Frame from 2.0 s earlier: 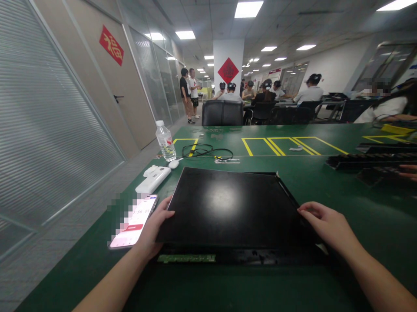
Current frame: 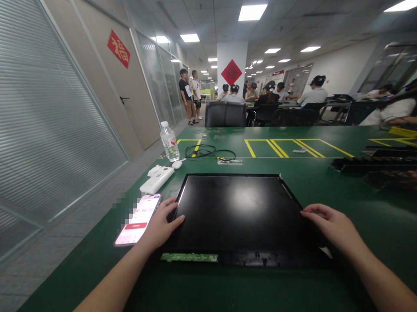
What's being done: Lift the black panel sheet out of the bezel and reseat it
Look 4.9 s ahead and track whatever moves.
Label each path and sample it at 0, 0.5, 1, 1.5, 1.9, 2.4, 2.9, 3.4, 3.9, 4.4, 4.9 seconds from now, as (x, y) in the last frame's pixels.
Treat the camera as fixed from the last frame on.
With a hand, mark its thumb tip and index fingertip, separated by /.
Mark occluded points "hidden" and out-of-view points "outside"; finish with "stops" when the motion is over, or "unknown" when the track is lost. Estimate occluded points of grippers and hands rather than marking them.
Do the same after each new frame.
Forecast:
left hand: (186, 214)/(182, 207) (182, 215)/(181, 206) (183, 215)/(181, 206) (183, 216)/(182, 206) (185, 244)/(195, 224) (179, 247)/(193, 226) (176, 247)/(189, 217) stops

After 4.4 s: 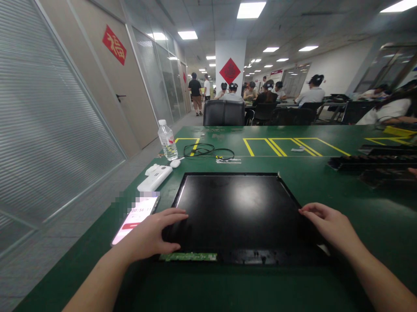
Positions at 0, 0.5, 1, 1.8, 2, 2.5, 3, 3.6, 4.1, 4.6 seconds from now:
left hand: (175, 244)/(189, 218) (176, 245)/(188, 219) (172, 214)/(180, 210) (167, 218)/(185, 209) (168, 219)/(185, 210) (171, 214)/(179, 206) (169, 214)/(178, 204) (170, 211)/(178, 207) (172, 204)/(173, 195) (181, 202)/(183, 200)

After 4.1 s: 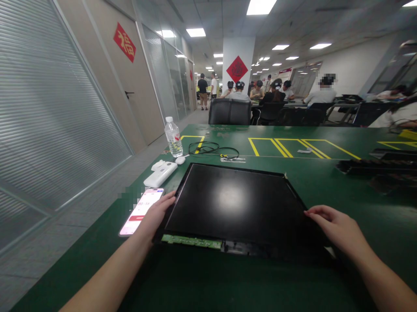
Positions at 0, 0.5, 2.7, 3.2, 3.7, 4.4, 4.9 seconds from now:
black panel sheet: (238, 202) (240, 206) hidden (348, 193) (344, 193) (342, 192) (314, 195)
left hand: (177, 198)/(178, 190) (186, 197)/(188, 195) (191, 218)/(196, 208) (192, 219)/(197, 208) (192, 219)/(197, 208) (192, 219)/(197, 209) (191, 213)/(195, 204)

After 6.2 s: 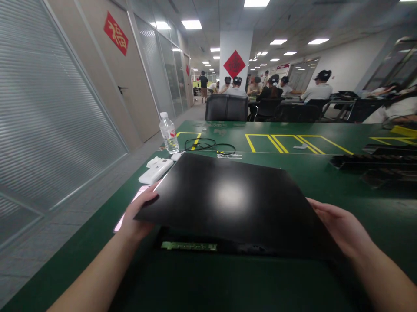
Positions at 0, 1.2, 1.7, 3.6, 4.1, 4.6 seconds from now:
left hand: (162, 190)/(169, 180) (170, 193)/(174, 182) (178, 195)/(181, 184) (178, 196)/(182, 189) stops

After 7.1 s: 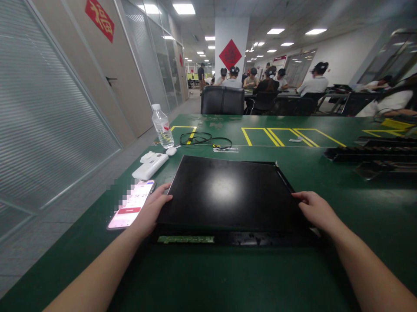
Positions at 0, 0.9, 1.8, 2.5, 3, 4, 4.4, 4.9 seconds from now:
left hand: (173, 195)/(177, 184) (174, 194)/(177, 183) (177, 195)/(178, 185) (176, 195)/(176, 185) (177, 194)/(178, 184) (181, 198)/(178, 190) (184, 202)/(179, 193) (184, 203)/(179, 194)

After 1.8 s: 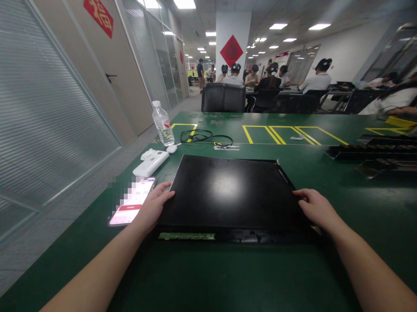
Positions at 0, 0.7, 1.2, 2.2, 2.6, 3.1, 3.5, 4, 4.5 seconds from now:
left hand: (177, 192)/(179, 182) (177, 192)/(177, 183) (178, 191)/(179, 181) (182, 195)/(179, 188) (185, 199)/(180, 190) stops

